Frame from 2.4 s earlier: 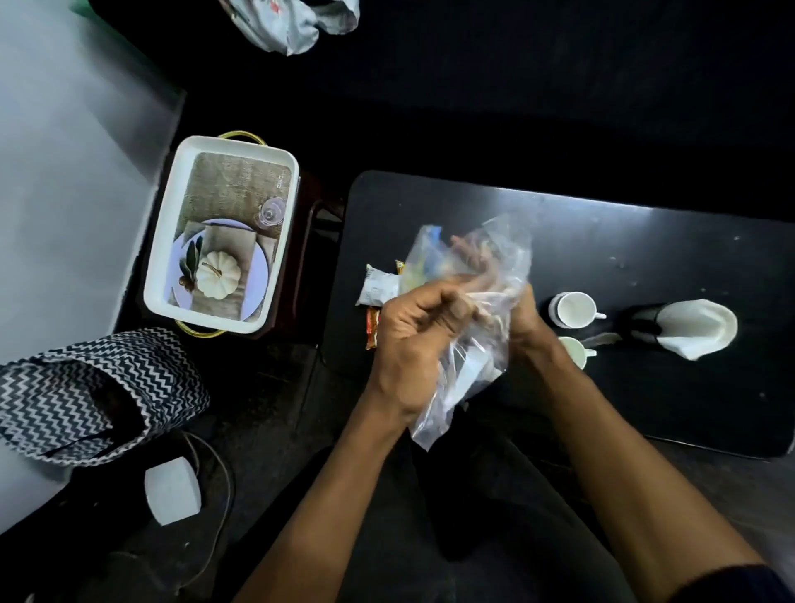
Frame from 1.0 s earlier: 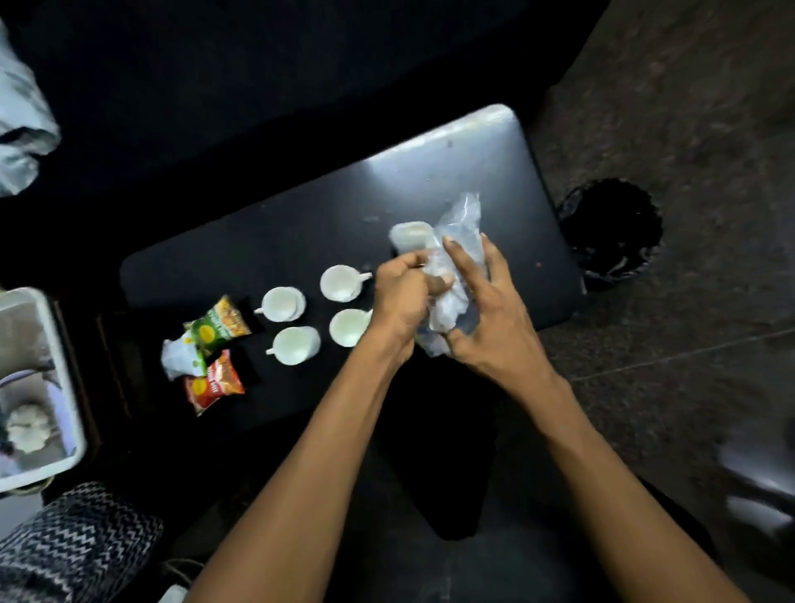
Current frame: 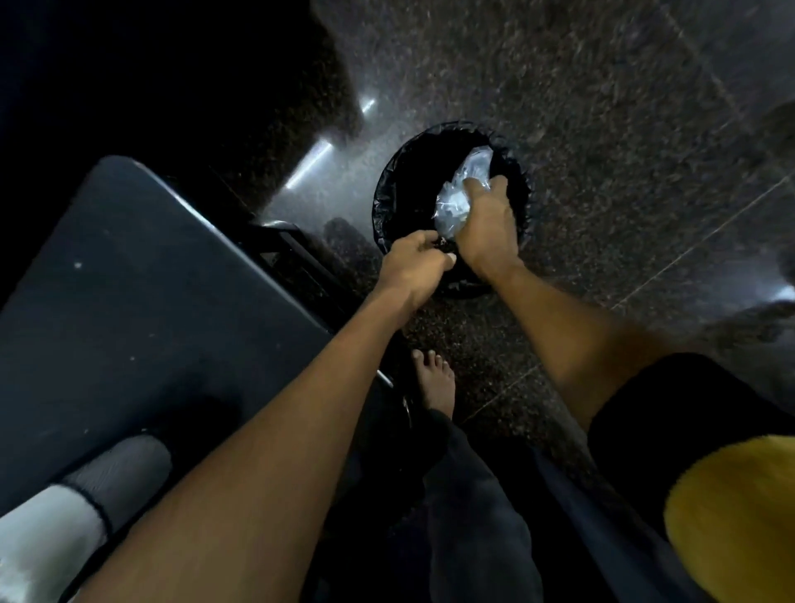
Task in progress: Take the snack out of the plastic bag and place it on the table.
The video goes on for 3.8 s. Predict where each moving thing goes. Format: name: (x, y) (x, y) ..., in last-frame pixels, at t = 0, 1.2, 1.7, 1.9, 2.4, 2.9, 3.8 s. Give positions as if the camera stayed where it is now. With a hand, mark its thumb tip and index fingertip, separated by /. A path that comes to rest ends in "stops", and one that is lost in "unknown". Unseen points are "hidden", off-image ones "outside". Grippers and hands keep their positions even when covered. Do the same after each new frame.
clear plastic bag: (462, 193) (382, 243) (382, 243) (382, 243) hidden hidden hidden
left hand: (452, 260)/(436, 237) outside outside outside outside outside outside
right hand: (471, 222)/(470, 185) outside outside outside outside outside outside

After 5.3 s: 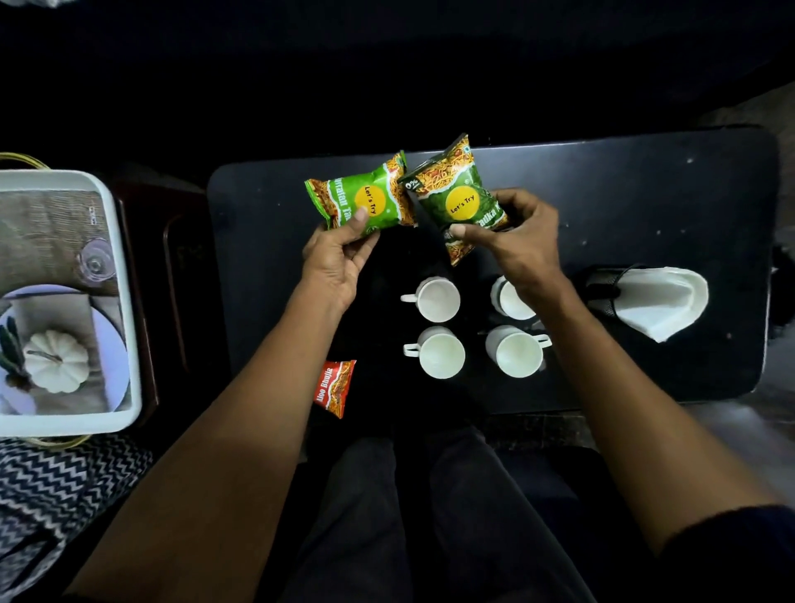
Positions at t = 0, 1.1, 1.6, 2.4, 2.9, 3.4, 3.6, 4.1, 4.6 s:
light green snack packet: (361, 199) (400, 232) (389, 218) stops
dark green snack packet: (457, 199) (454, 215) (456, 209) (464, 209) stops
red snack packet: (333, 385) (333, 385) (333, 385) (333, 385) (315, 383) (318, 337) (354, 306) (500, 224) (558, 211)
left hand: (367, 215)/(356, 213) (403, 254)/(372, 215) (407, 232)/(356, 195) (370, 279)/(335, 250) (351, 404)/(290, 356) (346, 361)/(295, 301) (367, 347)/(330, 277) (495, 268)/(466, 192) (467, 263)/(447, 202)
right hand: (455, 232)/(480, 209) (451, 233)/(478, 223) (449, 228)/(483, 198) (457, 252)/(484, 224) (397, 316)/(404, 285) (334, 323)/(342, 306) (376, 319)/(383, 288) (510, 251)/(510, 228) (545, 216)/(564, 203)

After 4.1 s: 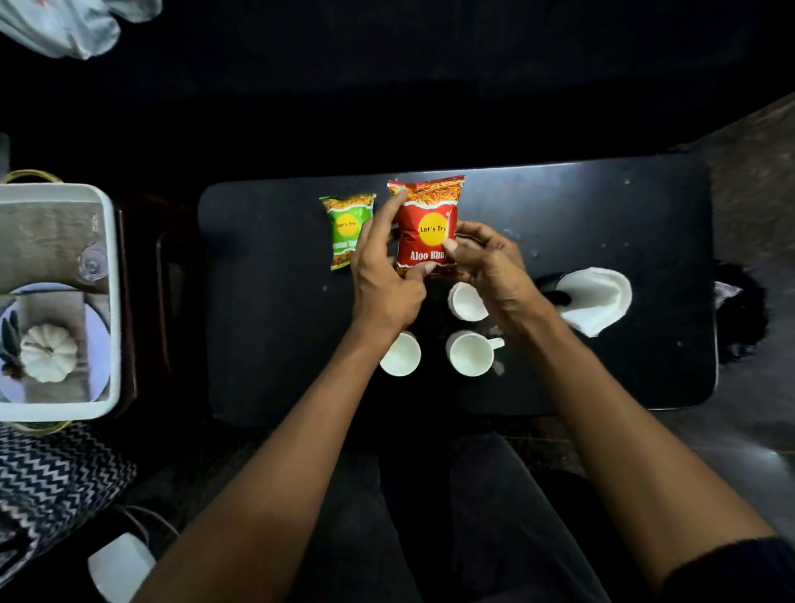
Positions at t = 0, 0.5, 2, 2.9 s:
red snack packet: (427, 224) (501, 220) (508, 210) (511, 217)
left hand: (429, 264)/(398, 197) (417, 267)/(398, 213) (372, 274)/(362, 227) (377, 276)/(366, 232)
right hand: (442, 250)/(446, 232) (487, 226)/(507, 216) (490, 226)/(515, 195) (433, 262)/(428, 204)

